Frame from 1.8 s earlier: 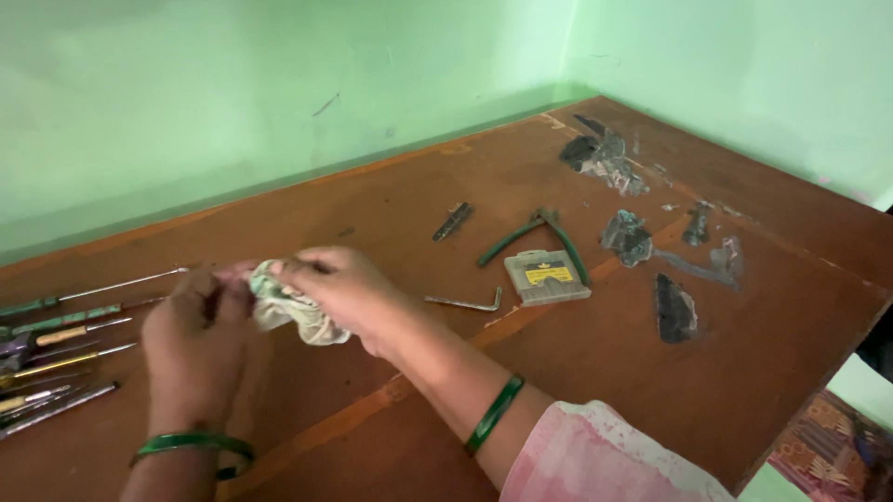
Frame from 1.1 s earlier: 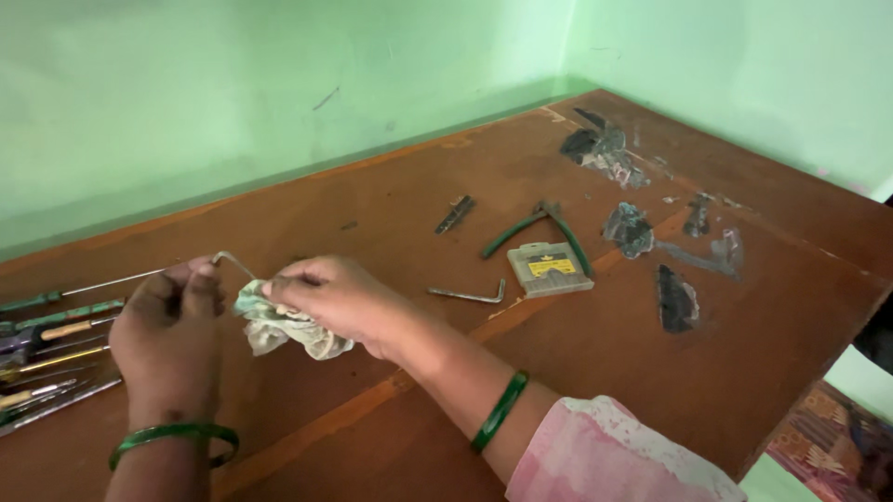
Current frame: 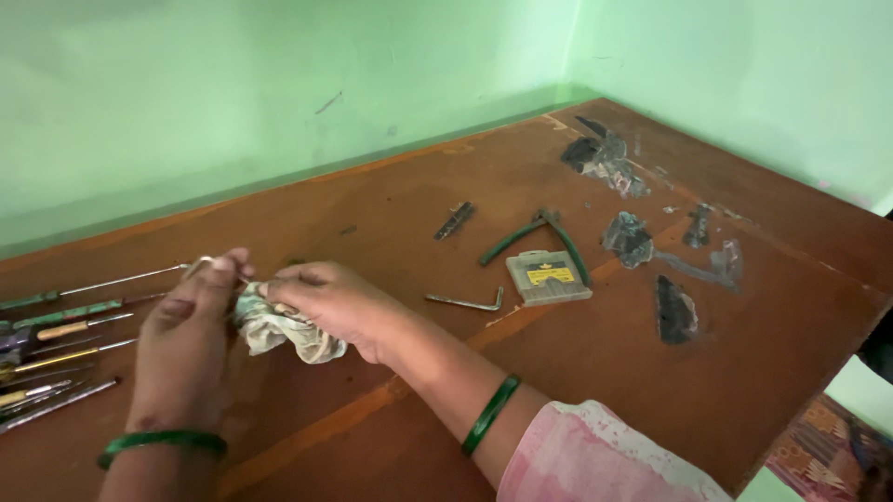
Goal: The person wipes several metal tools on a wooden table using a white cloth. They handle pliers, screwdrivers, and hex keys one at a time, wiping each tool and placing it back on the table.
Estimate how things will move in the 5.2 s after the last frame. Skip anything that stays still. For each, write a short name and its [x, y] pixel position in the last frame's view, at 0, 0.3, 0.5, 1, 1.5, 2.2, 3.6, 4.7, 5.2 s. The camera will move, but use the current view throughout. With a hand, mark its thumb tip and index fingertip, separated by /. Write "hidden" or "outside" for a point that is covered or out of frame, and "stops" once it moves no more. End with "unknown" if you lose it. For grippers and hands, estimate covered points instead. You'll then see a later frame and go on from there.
crumpled white cloth: [286, 326] [307, 307] [318, 281] [309, 294] [323, 290] [282, 298] [293, 315] [301, 309] [290, 315]
thin L-shaped metal hex key: [223, 268] [201, 285] [256, 289] hidden hidden hidden [224, 255] hidden [236, 254]
left hand: [222, 265]/[243, 261] [191, 272]/[196, 279] [259, 294]/[258, 292] [285, 300]/[286, 293] [298, 296]/[288, 294] [266, 278]/[257, 263] [213, 257]/[219, 263] [243, 266]/[244, 274] [235, 257]/[259, 253]
right hand: [270, 293]/[264, 300] [296, 273]/[291, 293] [316, 243]/[305, 258] [296, 266]/[295, 268] [312, 253]/[303, 257] [277, 264]/[258, 277] [273, 283]/[273, 294] [280, 278]/[271, 293] [271, 275]/[264, 293]

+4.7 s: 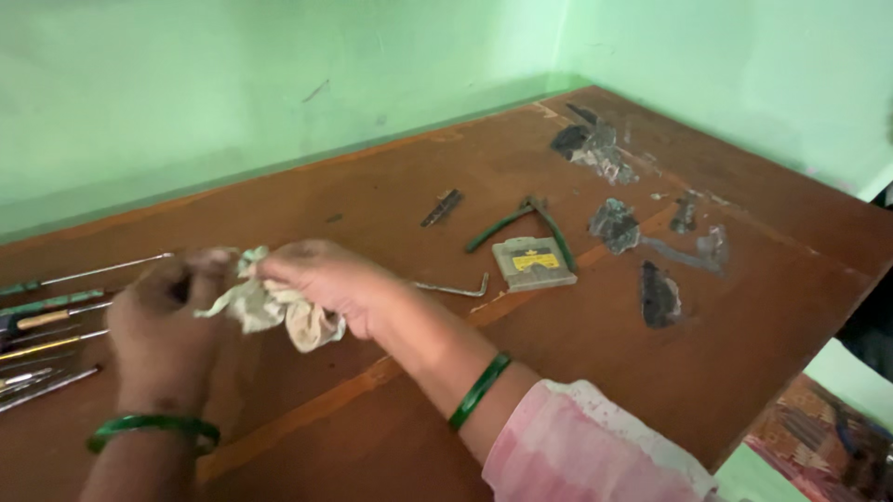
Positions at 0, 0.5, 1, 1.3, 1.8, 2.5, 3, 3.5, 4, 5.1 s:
crumpled white cloth: [279, 304] [268, 310] [307, 270] [274, 244] [311, 273] [257, 325] [250, 324] [114, 379] outside outside
thin L-shaped metal hex key: hidden [209, 249] [217, 270] [256, 298] [271, 266] [198, 260] [174, 306] [74, 385] outside outside
left hand: [218, 261]/[220, 269] [209, 252]/[234, 247] [208, 264]/[215, 271] [259, 277]/[257, 278] [266, 281]/[265, 279] [197, 272]/[208, 266] [150, 339]/[159, 332] [12, 432]/outside outside outside
right hand: [257, 272]/[248, 288] [247, 269]/[241, 288] [301, 228]/[293, 247] [268, 238]/[281, 235] [295, 223]/[293, 226] [228, 286]/[226, 302] [225, 310]/[236, 314] [98, 385]/[127, 388] outside outside

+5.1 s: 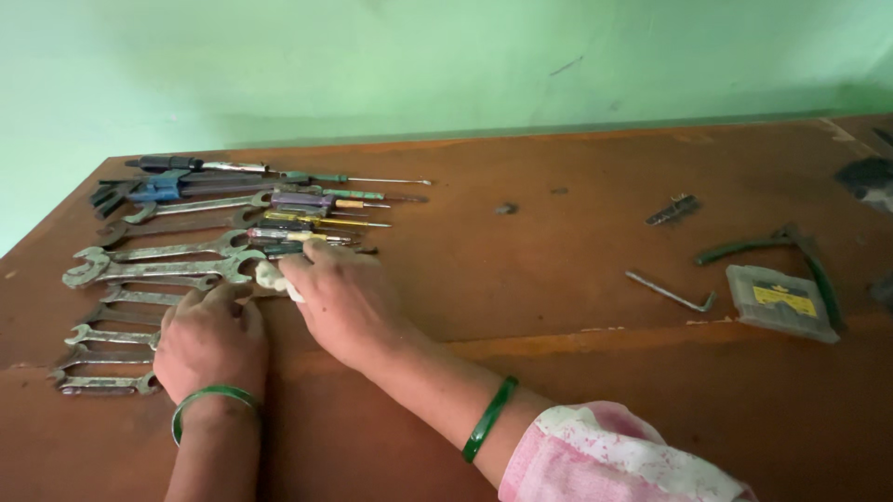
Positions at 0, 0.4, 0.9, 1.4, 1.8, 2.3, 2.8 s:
crumpled white cloth: [275, 279] [282, 295] [276, 279] [375, 249] [593, 260] [619, 262] [646, 264]
thin L-shaped metal hex key: [262, 297] [257, 291] [267, 294] [287, 292] [303, 290] [303, 290] hidden
left hand: [245, 303]/[245, 293] [239, 297]/[243, 290] [244, 301]/[241, 282] [330, 259]/[331, 251] [541, 253]/[544, 243] [651, 269]/[666, 235] [641, 274]/[656, 241]
right hand: [295, 280]/[300, 275] [299, 299]/[308, 290] [300, 283]/[299, 275] [401, 248]/[385, 245] [601, 265]/[604, 249] [676, 282]/[669, 268] [665, 278]/[670, 266]

